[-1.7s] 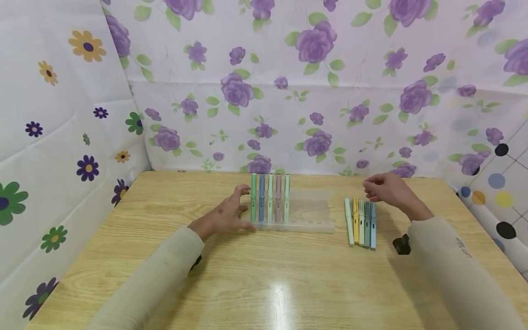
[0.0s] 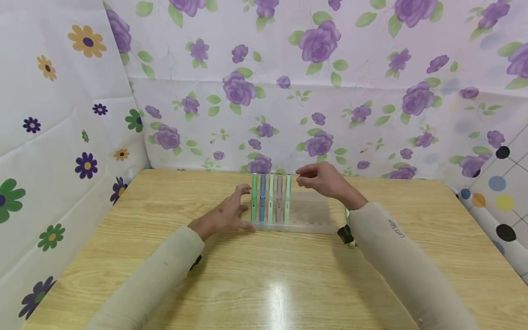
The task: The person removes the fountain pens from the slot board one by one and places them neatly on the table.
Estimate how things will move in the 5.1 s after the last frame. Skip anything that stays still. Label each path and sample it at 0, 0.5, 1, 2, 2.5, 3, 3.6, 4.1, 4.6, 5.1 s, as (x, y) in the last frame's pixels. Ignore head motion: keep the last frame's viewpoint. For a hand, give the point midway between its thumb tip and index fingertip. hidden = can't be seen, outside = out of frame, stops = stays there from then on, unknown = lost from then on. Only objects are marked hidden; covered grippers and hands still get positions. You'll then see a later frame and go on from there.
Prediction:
pale mint fountain pen: (288, 199) (287, 199) (290, 201) (320, 197) (346, 203) (366, 208) (381, 218) (386, 226) (383, 229) (383, 229)
right hand: (293, 176) (286, 179) (288, 183) (317, 168) (338, 171) (359, 177) (376, 189) (379, 199) (374, 205) (375, 206)

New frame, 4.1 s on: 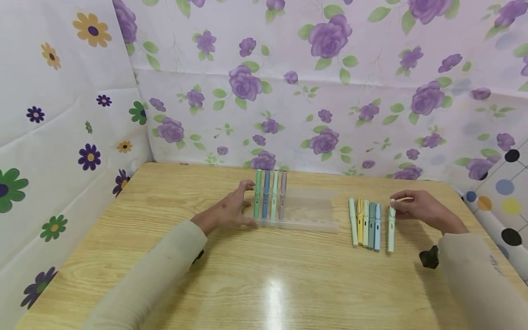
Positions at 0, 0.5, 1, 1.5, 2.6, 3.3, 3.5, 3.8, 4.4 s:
right hand: (384, 200) (378, 205) (379, 206) (376, 207) (372, 187) (341, 174) (331, 173) (319, 174) (301, 173)

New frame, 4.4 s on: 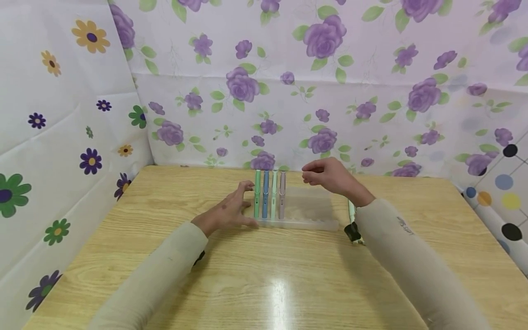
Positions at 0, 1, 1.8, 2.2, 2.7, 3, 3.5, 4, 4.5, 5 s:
mauve fountain pen: (282, 195) (282, 196) (289, 182) (299, 193) (319, 191) (332, 191) (352, 193) (372, 195) (387, 200) (397, 215)
right hand: (299, 172) (278, 175) (287, 171) (299, 170) (319, 167) (332, 164) (354, 167) (374, 169) (386, 173) (388, 187)

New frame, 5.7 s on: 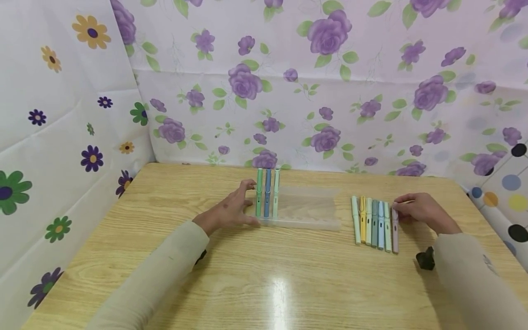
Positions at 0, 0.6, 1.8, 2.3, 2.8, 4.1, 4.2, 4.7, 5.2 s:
right hand: (386, 203) (386, 205) (385, 193) (387, 206) (373, 179) (309, 166) (305, 167) (284, 170) (275, 172)

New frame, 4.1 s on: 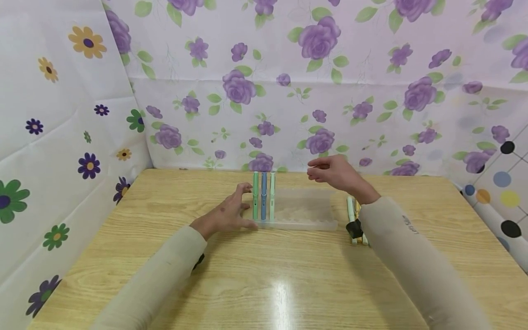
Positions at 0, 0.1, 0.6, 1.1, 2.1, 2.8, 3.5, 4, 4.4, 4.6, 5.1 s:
light green fountain pen: (272, 197) (272, 197) (272, 197) (272, 197) (289, 194) (312, 193) (343, 196) (362, 203) (380, 202) (390, 205) (401, 214)
right hand: (304, 168) (300, 169) (279, 173) (271, 174) (289, 168) (315, 168) (344, 167) (365, 173) (379, 174) (385, 173) (393, 185)

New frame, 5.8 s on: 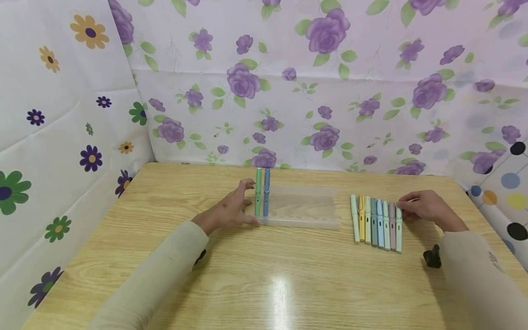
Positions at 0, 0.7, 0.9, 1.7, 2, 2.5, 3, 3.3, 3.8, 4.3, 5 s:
blue fountain pen: (266, 192) (266, 192) (266, 192) (266, 192) (266, 192) (266, 192) (266, 192) (267, 192) (270, 193) (294, 189) (331, 189)
right hand: (391, 202) (394, 200) (393, 190) (345, 171) (328, 168) (295, 166) (271, 170) (265, 171) (269, 168) (292, 161) (330, 159)

